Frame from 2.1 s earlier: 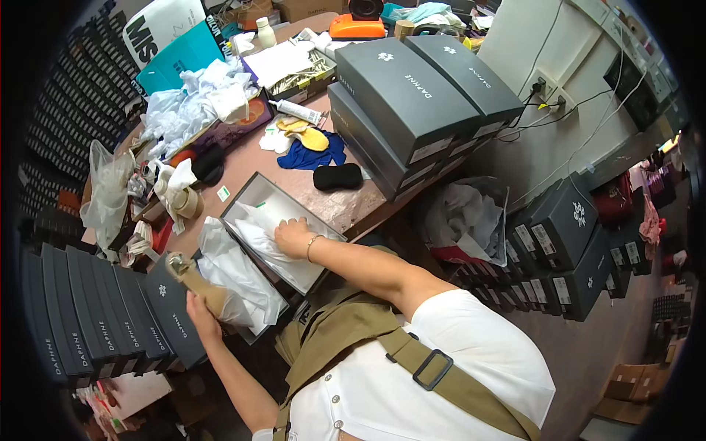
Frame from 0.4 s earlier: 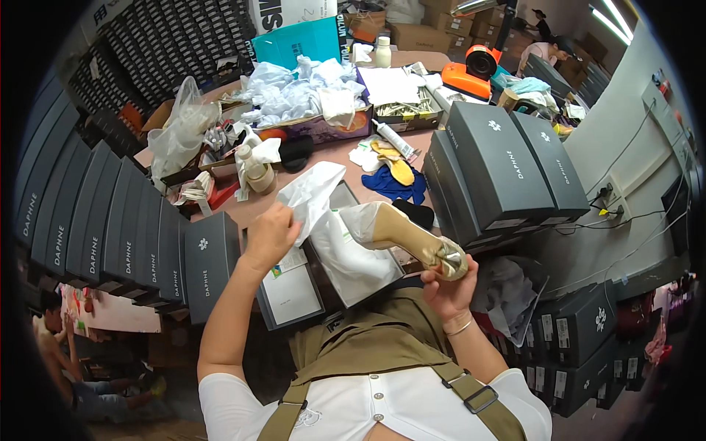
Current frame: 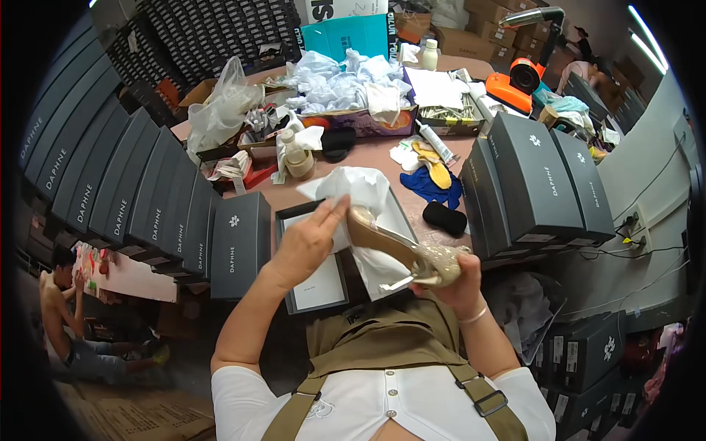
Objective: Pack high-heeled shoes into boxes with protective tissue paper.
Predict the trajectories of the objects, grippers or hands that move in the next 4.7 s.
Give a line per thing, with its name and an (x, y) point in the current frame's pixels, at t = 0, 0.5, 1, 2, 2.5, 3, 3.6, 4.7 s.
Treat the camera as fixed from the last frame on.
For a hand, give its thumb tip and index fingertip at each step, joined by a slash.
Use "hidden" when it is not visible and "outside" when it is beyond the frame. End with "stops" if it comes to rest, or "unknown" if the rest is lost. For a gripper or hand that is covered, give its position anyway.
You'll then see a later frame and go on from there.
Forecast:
gold high-heeled shoe: (403, 249) (410, 233) hidden hidden hidden hidden hidden hidden
white shoe bag: (351, 193) (367, 196) (399, 195) (367, 213) (371, 216) (375, 219) (321, 236) (305, 237)
shoe wrapped in white bag: (381, 268) (381, 268) hidden hidden hidden hidden (379, 231) (402, 176)
left hand: (323, 229)/(337, 204) (327, 238)/(343, 206) (431, 275)/(441, 256) (377, 289)/(387, 289) (361, 267)/(360, 256) (358, 299)/(337, 265) (316, 275)/(302, 254) (309, 278)/(304, 267)
right hand: (465, 254)/(414, 256) (443, 230)/(409, 222) (407, 247)/(414, 222) (378, 274)/(381, 239) (375, 257)/(377, 230) (355, 273)/(352, 252) (378, 276)/(384, 269) (342, 268)/(329, 236)

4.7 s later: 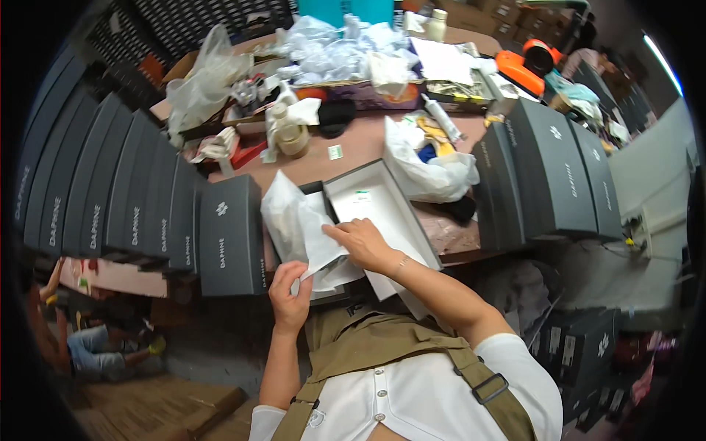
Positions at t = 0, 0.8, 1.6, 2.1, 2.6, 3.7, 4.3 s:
white shoe bag: (300, 229) (306, 231) (299, 243) (498, 229) (464, 193) (388, 232) hidden
shoe wrapped in white bag: (428, 171) (428, 171) (428, 171) (428, 171) (428, 171) (423, 172) (364, 207)
white tissue sheet: (381, 226) (380, 238) (372, 225) (375, 222) (342, 159) (364, 212) hidden
left hand: (307, 275)/(301, 263) (333, 278)/(314, 259) (271, 263)/(293, 244) (390, 261)/(408, 236) (320, 163)/(324, 149) (406, 235)/(412, 229) (363, 196)/(398, 188)
right hand: (342, 260)/(327, 226) (397, 236)/(382, 214) (332, 306)/(315, 302) (496, 246)/(481, 233) (440, 243)/(438, 229) (466, 171)/(462, 167) (359, 305)/(372, 296)

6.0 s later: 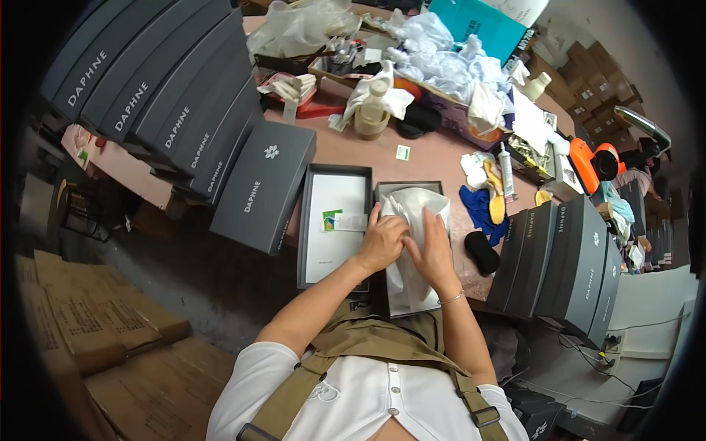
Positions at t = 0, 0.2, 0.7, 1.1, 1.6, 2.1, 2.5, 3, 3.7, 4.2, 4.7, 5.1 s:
gray shoebox base: (413, 249) (413, 249) (413, 249) (413, 249) (428, 245) (385, 242) (525, 250) (580, 273) stops
gray DAPHNE shoebox lid: (335, 226) (335, 226) (335, 226) (330, 230) (426, 227) (389, 236) (540, 245) (606, 274) stops
gray shoebox base: (267, 190) (267, 190) (267, 190) (267, 190) (267, 190) (267, 190) (267, 190) (267, 190) (388, 238) (410, 242) stops
gray DAPHNE shoebox lid: (263, 185) (263, 185) (263, 185) (263, 185) (263, 185) (263, 185) (263, 185) (263, 185) (387, 232) (374, 209) (339, 216) (339, 216)
white shoe bag: hidden hidden hidden hidden hidden hidden hidden hidden hidden (424, 241) (409, 241) (407, 244)
left hand: (393, 242)/(401, 225) (349, 233)/(350, 211) (347, 219)/(335, 215) (365, 266)/(353, 257) (369, 270)/(377, 250) (361, 238)/(363, 235) (436, 261)/(465, 237) (226, 232)/(210, 227) (352, 257)/(351, 255) (312, 227)/(318, 197) (431, 234)/(439, 221) (417, 233)/(414, 225)
right hand: (411, 235)/(432, 204) (408, 244)/(405, 221) (424, 239)/(420, 215) (413, 270)/(424, 245) (461, 252)/(447, 239) (423, 239)/(422, 241) (568, 311)/(582, 263) (569, 332)/(587, 301) (411, 277)/(412, 279) (363, 271)/(366, 248) (414, 273)/(415, 269) (429, 221)/(433, 217)

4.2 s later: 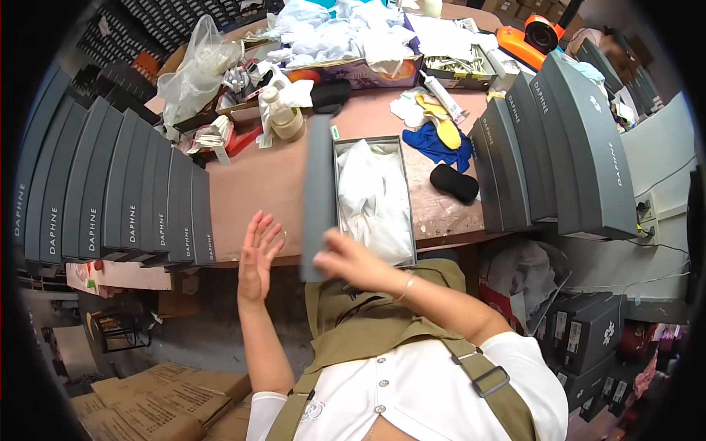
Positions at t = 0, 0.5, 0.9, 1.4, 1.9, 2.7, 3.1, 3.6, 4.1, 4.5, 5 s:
gray shoebox base: (563, 154) (563, 154) (563, 154) (563, 154) (563, 154) (563, 154) (563, 154) (563, 154) (563, 154) (563, 154) (591, 161)
gray DAPHNE shoebox lid: (596, 143) (596, 143) (596, 143) (596, 143) (596, 143) (596, 143) (596, 143) (596, 143) (596, 143) (596, 143) (613, 154)
gray DAPHNE shoebox lid: (319, 198) (283, 238) stops
white shoe bag: (372, 204) (366, 209) (371, 212) (370, 194) (350, 162) (341, 194) (304, 186) (329, 264) (282, 205) (281, 214) (281, 214)
gold high-heeled shoe: hidden hidden hidden hidden hidden hidden hidden (398, 226) (398, 190) (325, 217) (367, 213)
white tissue toe wrap: hidden hidden hidden hidden hidden hidden hidden hidden (370, 147) (306, 172) (363, 160)
left hand: (264, 244)/(264, 215) (388, 191)/(391, 175) (377, 197)/(372, 191) (357, 199)/(358, 186) (346, 199)/(342, 174) (309, 257)/(328, 228) (268, 240)/(297, 217) (287, 283)/(289, 250) (310, 225)/(303, 209) (317, 204)/(334, 196) (360, 202)/(377, 213)
right hand: (325, 260)/(324, 237) (391, 236)/(391, 231) (385, 179)/(388, 173) (366, 173)/(378, 172) (365, 156)/(367, 160) (368, 216)/(364, 194) (331, 266)/(343, 261) (398, 238)/(383, 214) (407, 226)/(425, 200) (496, 259)/(551, 227) (577, 217)/(625, 204)

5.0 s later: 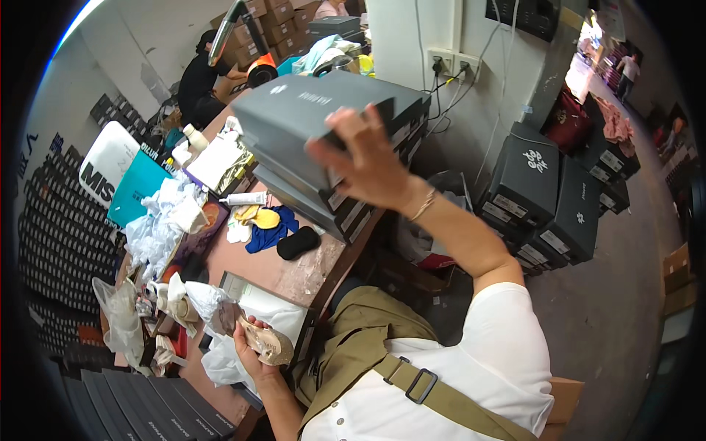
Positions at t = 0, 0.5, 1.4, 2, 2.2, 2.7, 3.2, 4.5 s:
gray shoebox base: (325, 123) (340, 95) (353, 93) stops
gray DAPHNE shoebox lid: (320, 101) (337, 73) (348, 72) stops
gold high-heeled shoe: (243, 325) (284, 325) (290, 329) (295, 324) (307, 340) (296, 350) (282, 355) (272, 361)
white tissue toe wrap: (210, 302) (241, 284) (247, 315) (242, 320) (254, 324) (245, 327) (230, 330) (216, 275)
left hand: (233, 323)/(247, 320) (237, 326)/(271, 313) (259, 339)/(267, 322) (265, 342)/(271, 327) (271, 354)/(277, 334) (263, 356)/(273, 335) (255, 357)/(266, 335) (260, 362)/(280, 358)
right hand: (337, 177)/(311, 138) (371, 133)/(361, 97) (270, 320)/(267, 317) (261, 328)/(262, 323) (267, 340)/(265, 336) (265, 339)/(260, 335) (269, 344)/(267, 337) (251, 280)/(249, 272)

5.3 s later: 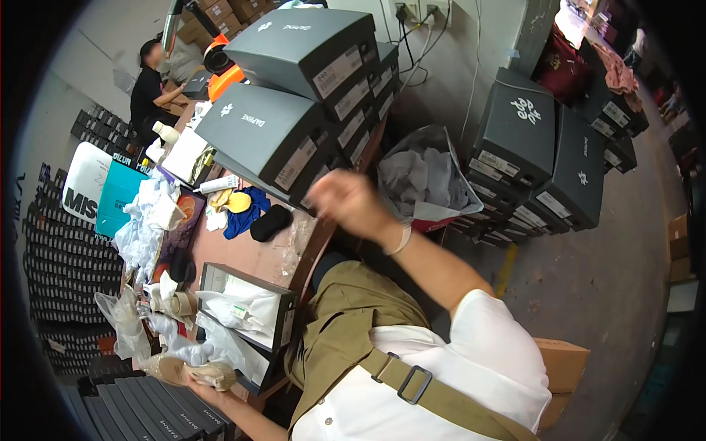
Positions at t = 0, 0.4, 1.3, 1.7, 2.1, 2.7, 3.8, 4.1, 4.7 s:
gray shoebox base: (307, 61) (307, 61) (297, 74) (265, 104) (184, 139) (224, 71) (381, 71) hidden hidden
gray DAPHNE shoebox lid: (296, 35) (296, 35) (280, 43) (244, 89) (142, 127) (201, 39) (375, 57) hidden hidden
gold high-heeled shoe: (190, 373) (208, 355) (216, 352) stops
closed gray DAPHNE shoebox: (385, 64) (385, 64) (368, 61) (350, 53) (341, 23) (267, 67) stops
left hand: (187, 371)/(192, 357) (202, 361)/(202, 358) (263, 53)/(267, 66) (183, 105)/(200, 100) (109, 202)/(119, 187) (136, 88)/(153, 79) (275, 123)/(246, 81) (156, 312)/(152, 305) (287, 344)/(272, 337)
right hand: (321, 196)/(317, 198) (383, 62)/(397, 30) (384, 60)/(388, 73) (376, 55)/(383, 62) (360, 15)/outside (385, 28)/(368, 3) (414, 71)/(414, 77) (369, 239)/(362, 234) (276, 313)/(279, 301)

